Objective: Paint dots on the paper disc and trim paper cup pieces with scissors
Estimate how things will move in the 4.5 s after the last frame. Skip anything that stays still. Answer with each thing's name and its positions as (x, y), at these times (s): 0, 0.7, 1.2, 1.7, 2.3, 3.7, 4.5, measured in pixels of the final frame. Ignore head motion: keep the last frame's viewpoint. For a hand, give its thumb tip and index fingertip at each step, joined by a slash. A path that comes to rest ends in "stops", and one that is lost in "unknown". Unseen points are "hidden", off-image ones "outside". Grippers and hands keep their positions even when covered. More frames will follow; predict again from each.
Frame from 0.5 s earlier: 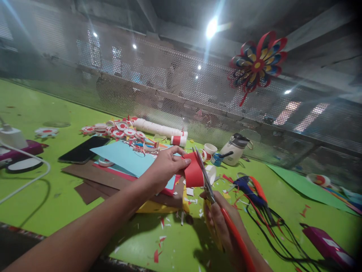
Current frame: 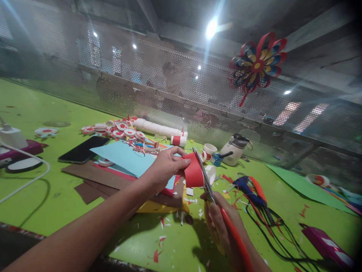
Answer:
red and yellow handled scissors: (212, 198) (214, 188) (231, 187) (223, 176) (232, 172) (200, 191) (200, 192)
red paper cup piece: (192, 170) (190, 168) (205, 192) (207, 195) (192, 157) (187, 148) (188, 149)
left hand: (193, 161)/(185, 157) (195, 157)/(183, 156) (204, 182)/(198, 180) (198, 180)/(194, 186) (187, 156)/(181, 156) (179, 149)/(177, 151) (181, 150)/(177, 152)
right hand: (208, 203)/(199, 200) (214, 193)/(205, 194) (213, 196)/(214, 183) (213, 192)/(207, 176) (219, 172)/(217, 166) (198, 195)/(192, 199) (197, 194)/(193, 201)

